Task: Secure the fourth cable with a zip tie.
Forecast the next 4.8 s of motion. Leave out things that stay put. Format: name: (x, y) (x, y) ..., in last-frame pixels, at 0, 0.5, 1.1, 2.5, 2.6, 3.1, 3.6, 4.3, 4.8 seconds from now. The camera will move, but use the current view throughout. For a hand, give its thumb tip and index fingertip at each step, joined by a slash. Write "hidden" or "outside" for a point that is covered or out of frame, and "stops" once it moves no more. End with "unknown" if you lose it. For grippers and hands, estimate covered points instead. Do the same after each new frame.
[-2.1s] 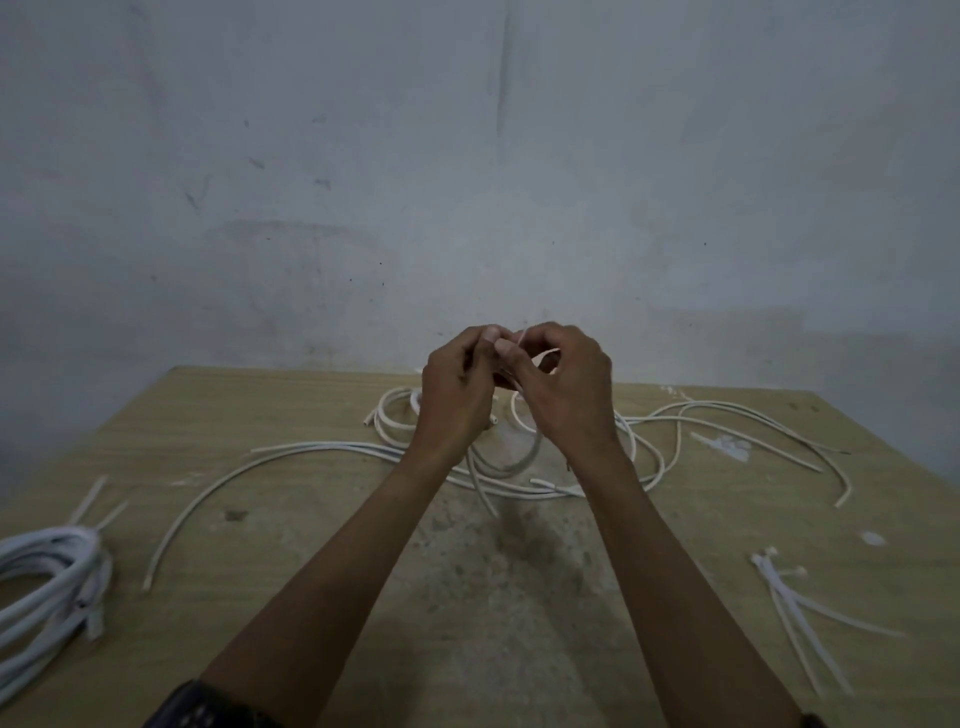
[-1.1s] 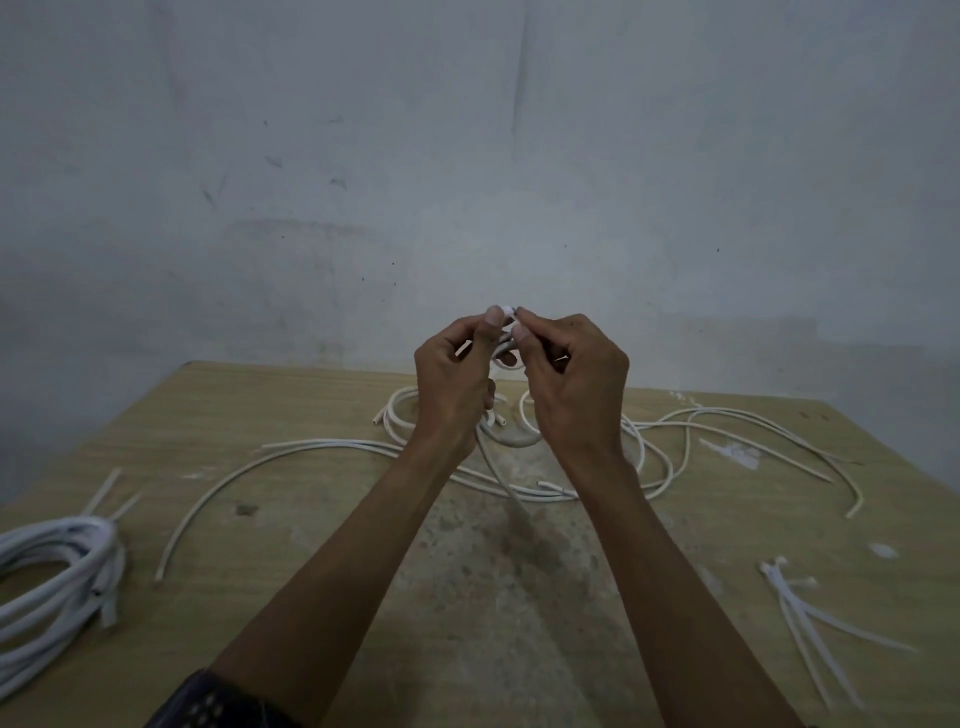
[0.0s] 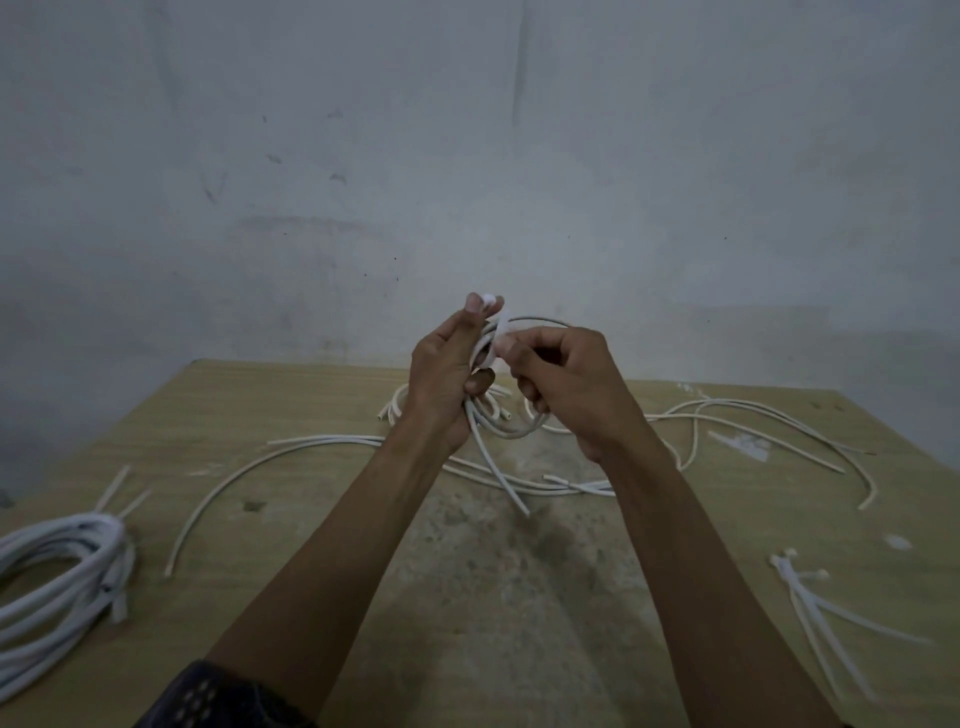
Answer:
white cable (fourth): (510, 378) (509, 391) (473, 410) (548, 457) (549, 464) (491, 407) (450, 450) (415, 433) (427, 383)
white zip tie: (495, 333) (514, 330) (519, 344) (571, 361) (560, 362) (456, 296) (514, 344) (481, 308) (458, 310)
left hand: (475, 300)/(500, 308) (499, 310)/(523, 322) (512, 319)/(519, 334) (574, 357)/(575, 371) (569, 347)/(572, 383) (469, 281)/(490, 326) (524, 344)/(519, 385) (486, 316)/(484, 348) (428, 338)/(438, 352)
right hand: (503, 341)/(498, 356) (517, 329)/(512, 350) (529, 328)/(524, 322) (568, 323)/(573, 332) (558, 326)/(563, 333) (514, 329)/(512, 384) (523, 331)/(522, 331) (513, 347)/(493, 396) (504, 326)/(482, 354)

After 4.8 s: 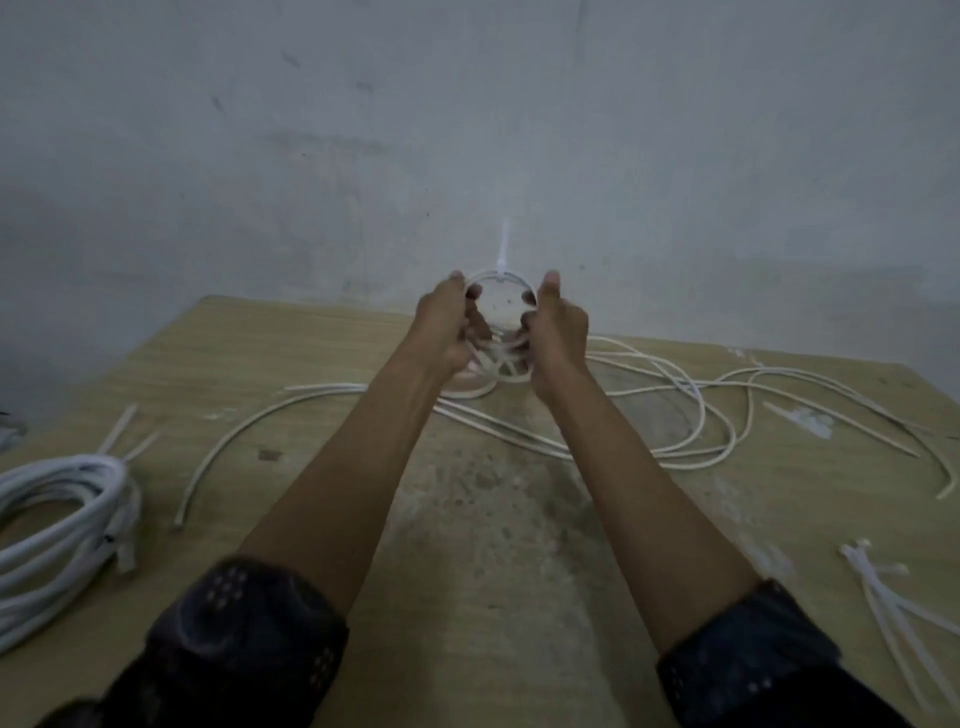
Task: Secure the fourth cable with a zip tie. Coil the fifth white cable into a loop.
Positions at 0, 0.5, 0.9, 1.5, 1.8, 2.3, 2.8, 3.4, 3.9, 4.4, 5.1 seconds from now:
white cable (fourth): (499, 324) (474, 358) (431, 332) (454, 317) stops
white cable (fifth): (540, 440) (540, 440) (540, 440) (540, 440) (518, 431) (534, 409) (574, 319) (574, 370) (589, 340) (558, 284) (545, 323)
white zip tie: (502, 248) (501, 294) (462, 280) (469, 276) stops
left hand: (464, 280)/(476, 296) (454, 330)/(454, 325) (409, 319)/(410, 312) (426, 247)/(424, 253) (480, 332)/(482, 337) (500, 398)/(497, 396) (445, 272)/(447, 307) (521, 329)/(527, 345) (541, 291)/(540, 333) (472, 239)/(490, 258) (546, 301)/(548, 354)
right hand: (554, 270)/(526, 301) (500, 343)/(522, 352) (467, 339)/(484, 332) (486, 291)/(503, 296) (492, 442)/(518, 432) (550, 417)/(548, 416) (618, 339)/(615, 353) (587, 362)/(569, 380) (610, 279)/(607, 310) (607, 307)/(603, 346) (523, 335)/(546, 373)

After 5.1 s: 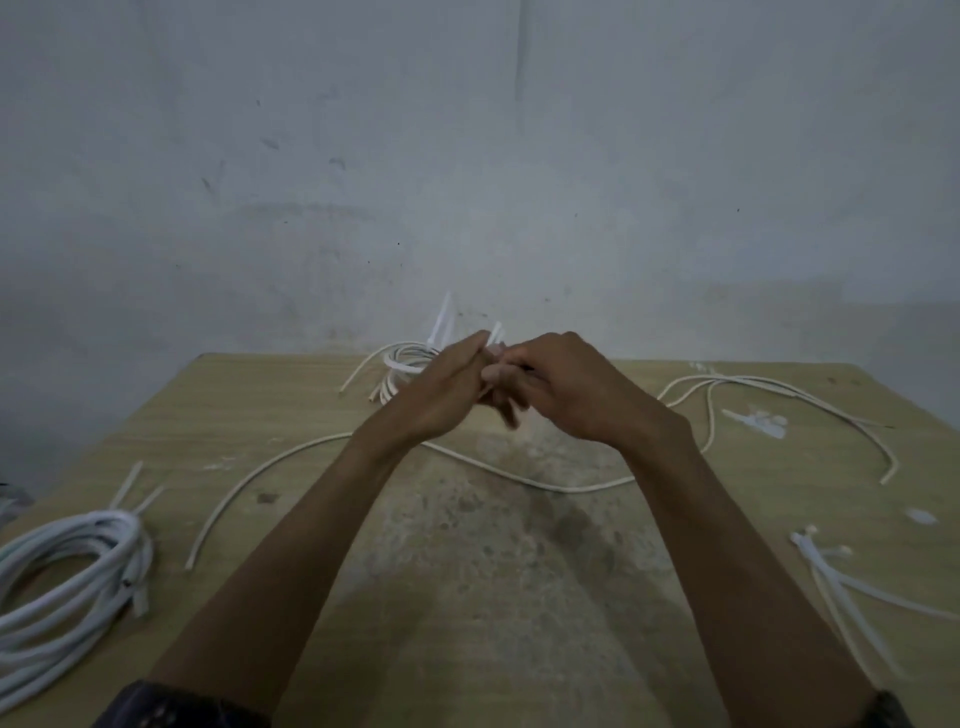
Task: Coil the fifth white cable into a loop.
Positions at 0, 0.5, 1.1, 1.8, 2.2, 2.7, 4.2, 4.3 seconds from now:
white cable (fifth): (502, 357) (505, 343) (513, 391) (510, 377) (504, 369) (441, 318) (479, 393) (480, 401)
left hand: (499, 339)/(506, 384) (479, 303)/(469, 321) (516, 341)/(518, 391) (518, 329)/(509, 387) (498, 308)/(517, 355) (405, 271)/(450, 276) (442, 279)/(474, 358) (443, 303)/(477, 359)
right hand: (481, 370)/(504, 400) (581, 324)/(596, 354) (543, 327)/(572, 337) (536, 319)/(548, 346) (551, 292)/(556, 329) (492, 353)/(468, 341) (513, 334)/(509, 360) (513, 342)/(508, 359)

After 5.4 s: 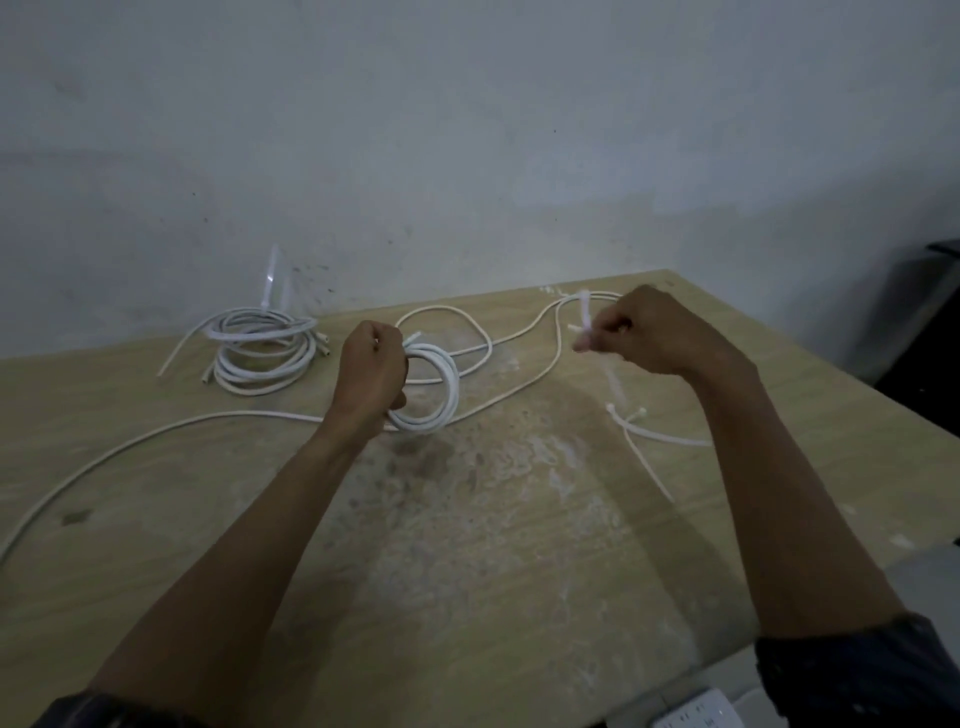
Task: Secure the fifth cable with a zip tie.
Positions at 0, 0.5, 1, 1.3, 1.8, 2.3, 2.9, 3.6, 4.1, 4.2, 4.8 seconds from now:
white cable (fifth): (420, 387) (285, 315) (315, 339) (317, 343) (318, 348) (333, 327) (328, 324) (312, 325) (306, 327) (307, 330) (341, 363)
white zip tie: (600, 348) (284, 285) (275, 304) (277, 325) (292, 306) (313, 247) (317, 249) (312, 254) (308, 274) (328, 286) (342, 301)
left hand: (384, 328)/(392, 346) (216, 302)/(241, 309) (269, 281)/(273, 277) (303, 307)/(306, 325) (307, 300)/(304, 314) (332, 252)/(335, 270) (330, 256)/(331, 273) (325, 266)/(318, 283) (311, 267)/(313, 278) (322, 269)/(325, 284) (335, 280)/(343, 282)
right hand: (577, 342)/(599, 351) (291, 315)/(309, 313) (326, 323)/(308, 318) (318, 330)/(312, 326) (311, 328)/(320, 327) (332, 261)/(339, 229) (335, 268)/(343, 232) (335, 263)/(340, 232) (327, 262)/(320, 261) (345, 248)/(339, 242) (344, 266)/(345, 268)

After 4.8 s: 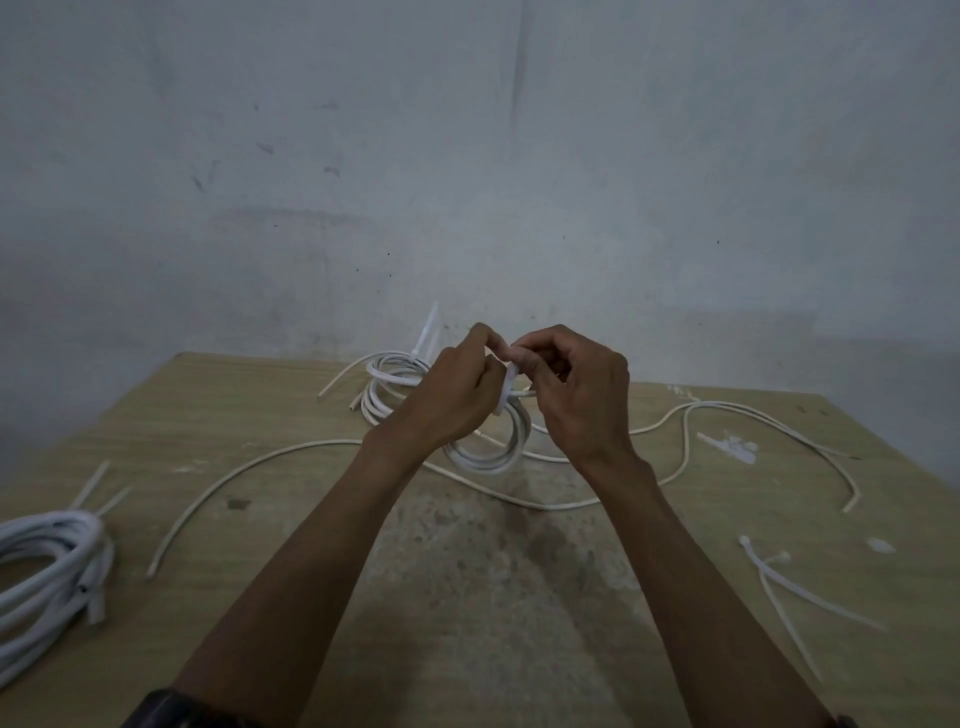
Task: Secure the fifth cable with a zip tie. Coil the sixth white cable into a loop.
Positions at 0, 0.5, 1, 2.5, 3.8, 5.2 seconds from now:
white cable (fifth): (489, 431) (503, 450) (522, 434) (389, 374) (399, 371) (399, 371)
white cable (sixth): (498, 495) (498, 495) (498, 495) (498, 495) (474, 395) (496, 404)
white zip tie: (509, 378) (531, 372) (548, 388) (421, 345) (447, 349) hidden
left hand: (499, 354)/(504, 357) (540, 366)/(527, 382) (548, 371)/(534, 398) (382, 391)/(375, 374) (449, 394)/(446, 362) (432, 348)/(441, 358)
right hand: (515, 347)/(515, 348) (533, 338)/(540, 358) (585, 305)/(583, 331) (413, 354)/(439, 377) (482, 394)/(477, 395) (590, 378)/(585, 393)

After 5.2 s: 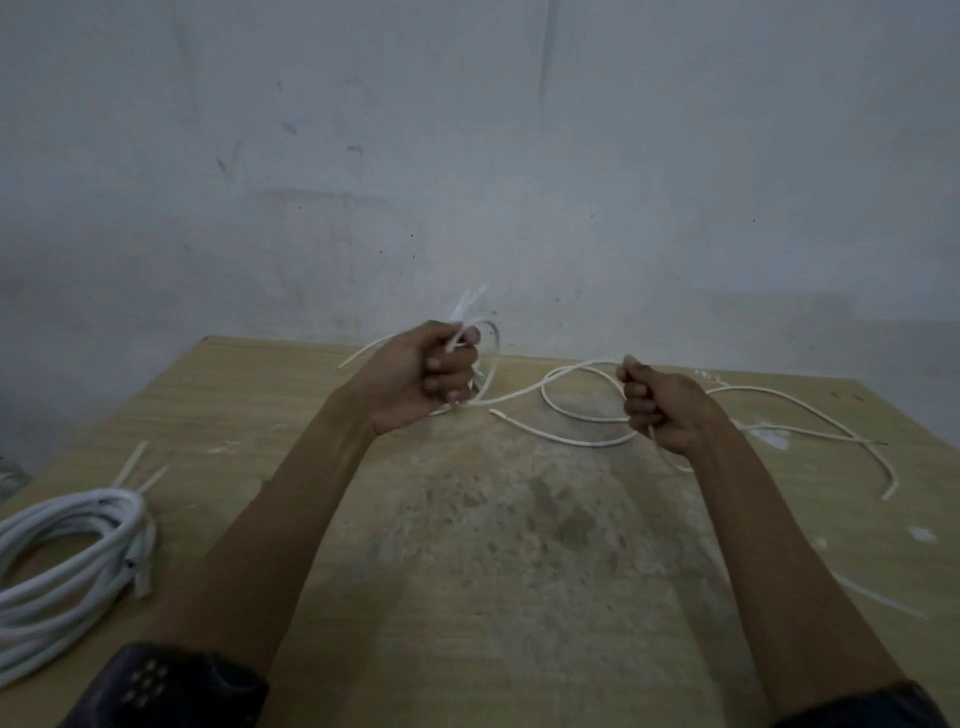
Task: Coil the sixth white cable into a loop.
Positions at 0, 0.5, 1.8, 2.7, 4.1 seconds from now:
white cable (sixth): (525, 387) (486, 376) (498, 366) (517, 363) (572, 495)
white zip tie: (862, 591) (862, 591) (862, 591) (862, 591) (711, 572)
left hand: (463, 329)/(474, 339) (469, 329)/(479, 340) (460, 308)/(467, 332) (482, 317)/(477, 340) (583, 451)/(577, 475)
right hand: (621, 361)/(616, 376) (484, 380)/(497, 389) (573, 368)/(590, 380) (598, 309)/(591, 292) (676, 578)/(676, 563)

